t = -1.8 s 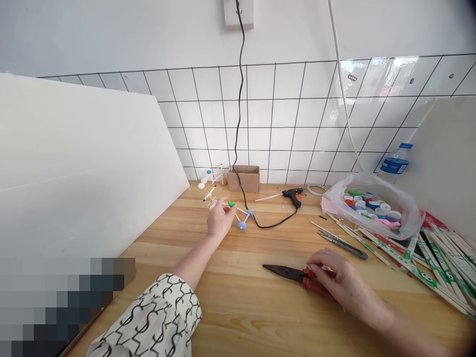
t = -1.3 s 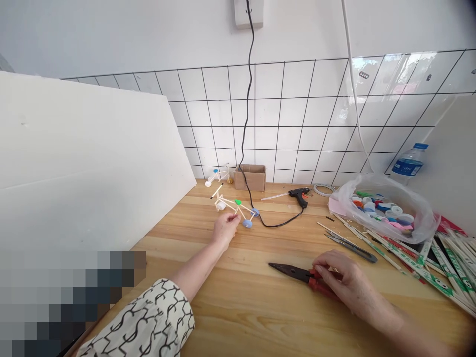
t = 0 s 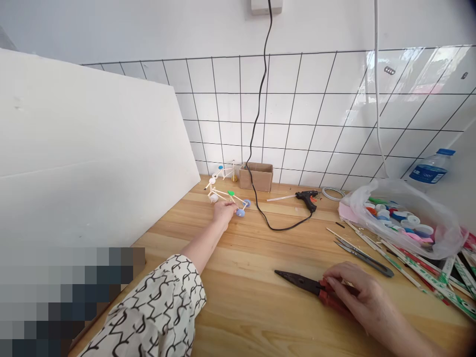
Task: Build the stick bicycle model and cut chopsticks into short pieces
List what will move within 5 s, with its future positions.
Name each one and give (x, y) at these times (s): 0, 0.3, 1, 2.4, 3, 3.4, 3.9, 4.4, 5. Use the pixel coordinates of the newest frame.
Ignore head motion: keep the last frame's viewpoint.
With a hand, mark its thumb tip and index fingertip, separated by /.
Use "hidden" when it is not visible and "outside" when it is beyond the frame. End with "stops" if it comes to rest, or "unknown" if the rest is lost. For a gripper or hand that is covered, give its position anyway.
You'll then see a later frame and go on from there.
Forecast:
stick bicycle model with bottle-cap wheels and green seat: (229, 199) (220, 191) hidden (216, 183) stops
left hand: (240, 204)/(237, 203) (228, 192)/(226, 192) unknown
right hand: (328, 277)/(326, 284) (328, 276)/(327, 284) (331, 277)/(327, 283) (344, 289)/(339, 289) (342, 291)/(335, 291) (340, 288)/(336, 293) (340, 289)/(332, 289) (332, 287)/(325, 286) (395, 259)/(388, 261)

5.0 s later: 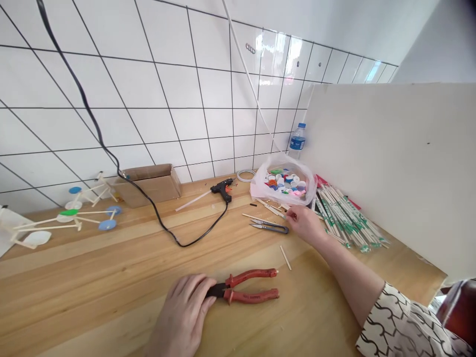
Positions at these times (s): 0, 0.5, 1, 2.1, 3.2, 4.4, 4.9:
long wooden chopstick: hidden hidden (198, 284) (202, 291) (218, 310) (183, 257) (197, 267)
long wooden chopstick: hidden hidden (198, 282) (205, 288) (219, 306) (183, 255) (197, 265)
clear and green chopstick wrapper: hidden hidden (230, 292) (236, 324) hidden hidden hidden
left hand: (211, 295)/(218, 284) (211, 297)/(215, 283) (185, 283)/(196, 271) (216, 303)/(226, 312) (207, 305)/(215, 302) (143, 259)/(138, 265) (163, 266)/(162, 268)
right hand: (289, 217)/(286, 220) (293, 222)/(289, 222) (247, 291)/(248, 298) (241, 332)/(246, 347) (235, 327)/(252, 338) (284, 222)/(290, 233) (303, 216)/(304, 220)

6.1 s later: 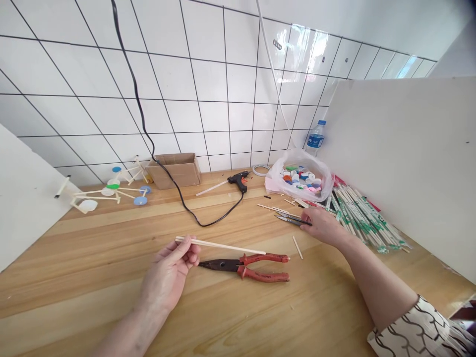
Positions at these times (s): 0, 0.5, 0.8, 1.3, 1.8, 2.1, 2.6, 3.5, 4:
short cut chopstick piece: (297, 247) (297, 247) (297, 247) (297, 247) (297, 247) (297, 247) (297, 247) (294, 245) (266, 221)
left hand: (195, 239)/(192, 240) (197, 241)/(195, 242) (197, 239)/(196, 240) (197, 239)/(197, 240) stops
right hand: (302, 225)/(303, 223) (297, 217)/(295, 218) (293, 216)/(294, 216) (295, 211)/(296, 207) (300, 211)/(296, 212) (289, 210)/(286, 211) (289, 212)/(287, 214) (303, 248)/(305, 253) (267, 223)/(271, 228)

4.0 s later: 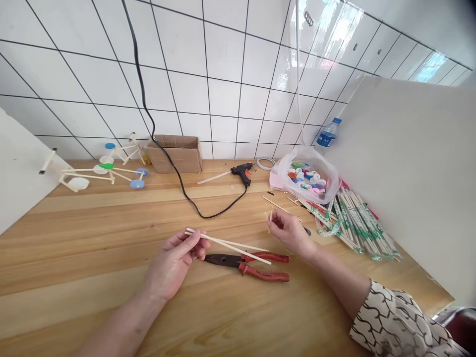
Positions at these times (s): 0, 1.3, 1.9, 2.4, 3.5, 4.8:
long wooden chopstick: (229, 247) (224, 236) stops
long wooden chopstick: (228, 241) (219, 228) (221, 234) stops
short cut chopstick piece: (270, 220) (271, 227) (265, 231) (234, 251) (235, 257) (237, 258)
short cut chopstick piece: (268, 218) (268, 227) (262, 229) (234, 250) (235, 256) (236, 258)
left hand: (203, 233)/(205, 236) (201, 234)/(199, 232) (224, 249)/(226, 249) (235, 262)/(236, 278) (235, 265)/(242, 276) (234, 268)/(235, 282)
right hand: (271, 222)/(274, 228) (269, 232)/(267, 235) (259, 234)/(263, 235) (231, 255)/(232, 256) (242, 242)/(238, 248) (232, 262)/(229, 268)

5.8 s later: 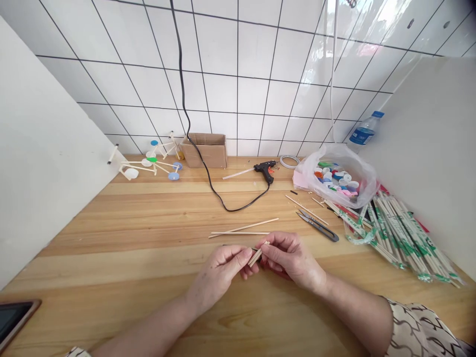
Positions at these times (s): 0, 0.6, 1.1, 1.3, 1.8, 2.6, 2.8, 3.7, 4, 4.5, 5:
long wooden chopstick: (242, 233) (242, 233) (242, 233) (242, 233) (242, 233) (242, 233) (242, 233) (268, 204) (263, 217) stops
short cut chopstick piece: (257, 257) (269, 250) (300, 235) (313, 236) (323, 242) (308, 246) stops
short cut chopstick piece: (254, 257) (257, 254) (254, 249) (255, 249) (255, 249) (251, 244) (254, 247) (245, 240) (248, 247) (251, 251) (253, 254)
left hand: (254, 250)/(261, 268) (257, 261)/(258, 272) (254, 257)/(253, 267) (254, 257)/(254, 267) (251, 257)/(252, 264) (248, 251)/(251, 254) (250, 257)/(253, 260) (249, 245)/(250, 250) (254, 250)/(254, 257) (255, 254)/(256, 261) (257, 257)/(254, 263)
right hand: (262, 246)/(258, 252) (258, 249)/(254, 255) (276, 225)/(284, 238) (294, 222)/(300, 234) (304, 234)/(315, 241) (299, 231)/(310, 240) (297, 226)/(306, 236) (268, 234)/(272, 241) (256, 248)/(259, 252) (255, 249)/(257, 253) (252, 251)/(256, 256)

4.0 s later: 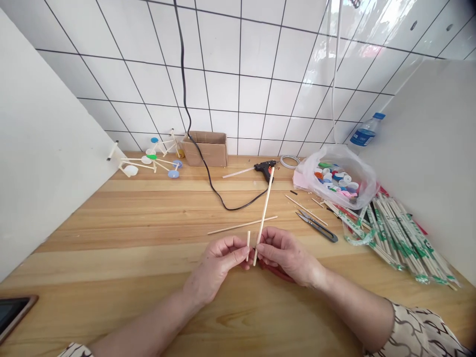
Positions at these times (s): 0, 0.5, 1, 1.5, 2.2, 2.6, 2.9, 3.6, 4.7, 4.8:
long wooden chopstick: (263, 216) (265, 216) (265, 217) (274, 220) (277, 223) (278, 225) (278, 226) (281, 226) (271, 255) (266, 265)
short cut chopstick piece: (248, 246) (250, 250) (252, 253) (254, 254) (258, 251) (258, 253) (258, 254) (260, 252) hidden hidden
left hand: (253, 249)/(253, 255) (255, 253)/(255, 260) (257, 255)/(253, 262) (257, 257)/(252, 265) (257, 261)/(267, 256) (257, 262)/(264, 262) (257, 264)/(263, 267) (256, 262)/(264, 262) (252, 273)/(258, 284) (250, 276)/(256, 286)
right hand: (256, 246)/(258, 251) (255, 247)/(257, 252) (252, 249)/(256, 255) (257, 245)/(256, 248) (265, 233)/(267, 238) (266, 236)/(268, 239) (267, 238)/(268, 240) (268, 236)/(271, 239) (257, 275)/(253, 283) (256, 280)/(252, 288)

